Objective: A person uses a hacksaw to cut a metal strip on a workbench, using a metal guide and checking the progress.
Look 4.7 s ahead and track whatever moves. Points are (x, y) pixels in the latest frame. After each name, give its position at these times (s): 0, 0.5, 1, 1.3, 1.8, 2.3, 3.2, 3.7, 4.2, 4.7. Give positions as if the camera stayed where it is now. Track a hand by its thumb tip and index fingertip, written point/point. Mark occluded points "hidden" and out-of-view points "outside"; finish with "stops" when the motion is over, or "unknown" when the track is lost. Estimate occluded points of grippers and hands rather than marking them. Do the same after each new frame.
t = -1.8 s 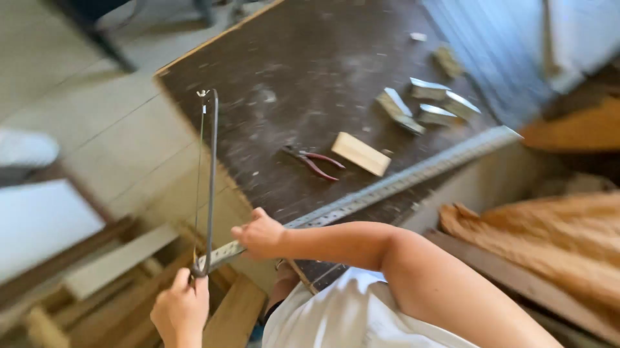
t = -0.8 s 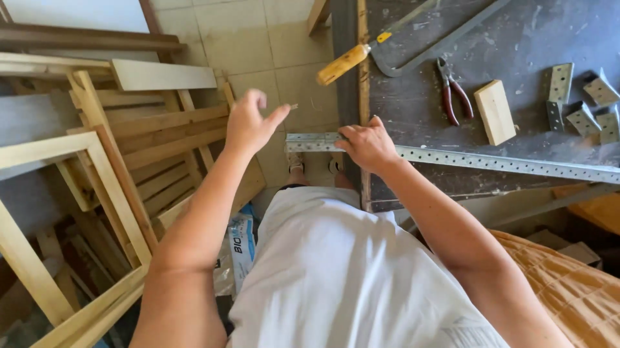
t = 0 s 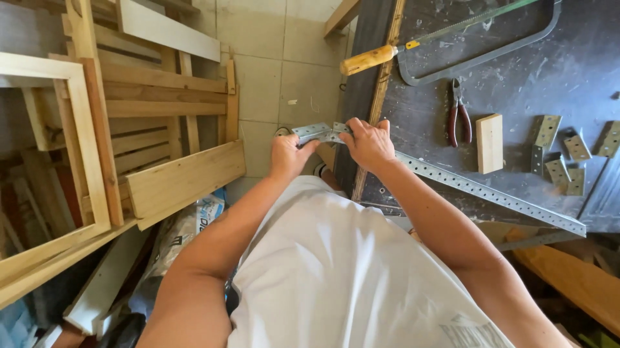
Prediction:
long perforated metal angle strip: (438, 175) (452, 183) (447, 180) (436, 171) stops
red-handled pliers: (458, 112) (458, 112) (458, 112) (458, 112) (458, 112) (458, 112) (440, 126) (352, 150) (330, 156) (318, 154)
left hand: (318, 143)/(304, 153) (338, 155)/(329, 168) (320, 123)/(317, 133) (314, 126)/(313, 138) (308, 130)/(309, 141) (302, 127)/(300, 136) (352, 149)/(350, 146) (348, 199)/(338, 168) (312, 181)/(314, 159) (298, 174)/(303, 156)
right hand: (339, 135)/(348, 126) (339, 134)/(348, 127) (343, 139)/(348, 142) (342, 135)/(348, 134) (341, 138)/(345, 135) (337, 134)/(344, 126) (437, 128)/(439, 129) (343, 147)/(351, 155) (329, 128)/(335, 147) (312, 127)/(322, 149)

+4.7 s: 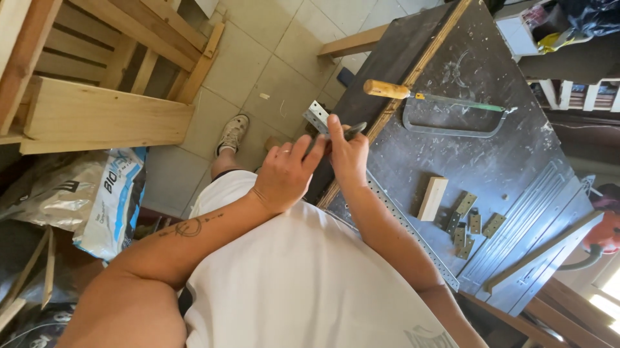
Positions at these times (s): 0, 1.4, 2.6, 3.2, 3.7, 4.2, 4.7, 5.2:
long perforated metal angle strip: (386, 202) (359, 167) (327, 138) (318, 128) (325, 141) (331, 147) (339, 133) (336, 145)
red-handled pliers: (334, 144) (308, 156) (311, 152) (311, 147) (311, 155) (313, 157) (318, 146) (316, 157)
left hand: (308, 154)/(323, 138) (309, 168)/(307, 165) (316, 159)/(303, 165) (309, 156)/(296, 159) (314, 161)/(302, 165) (315, 169)/(307, 174) (310, 161)/(301, 151) (319, 165)/(314, 171)
right hand: (332, 118)/(329, 142) (311, 121)/(323, 120) (329, 153)/(337, 130) (327, 146)/(337, 133) (332, 158)/(339, 133) (343, 165)/(341, 146) (344, 153)/(350, 134) (345, 159)/(347, 144)

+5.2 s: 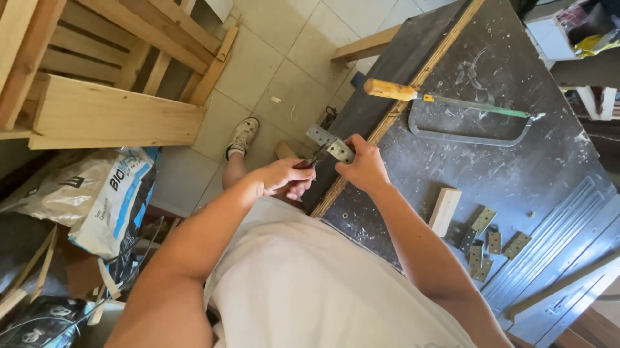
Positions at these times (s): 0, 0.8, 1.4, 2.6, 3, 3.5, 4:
long perforated metal angle strip: (339, 150) (340, 145) (341, 140) (402, 217) (407, 233) (399, 231) (389, 221)
red-handled pliers: (310, 161) (311, 157) (310, 152) (319, 148) (410, 184) (417, 180) (417, 180)
left hand: (313, 170)/(308, 176) (313, 170)/(304, 173) (313, 163)/(305, 170) (319, 163)/(314, 156) (331, 192)/(346, 156) (307, 140)/(306, 104) (292, 136)/(278, 129)
right hand: (343, 165)/(345, 148) (344, 164)/(348, 147) (343, 157)/(347, 140) (333, 159)/(347, 143) (417, 176)/(412, 179) (369, 173)/(389, 158) (320, 159)/(333, 147)

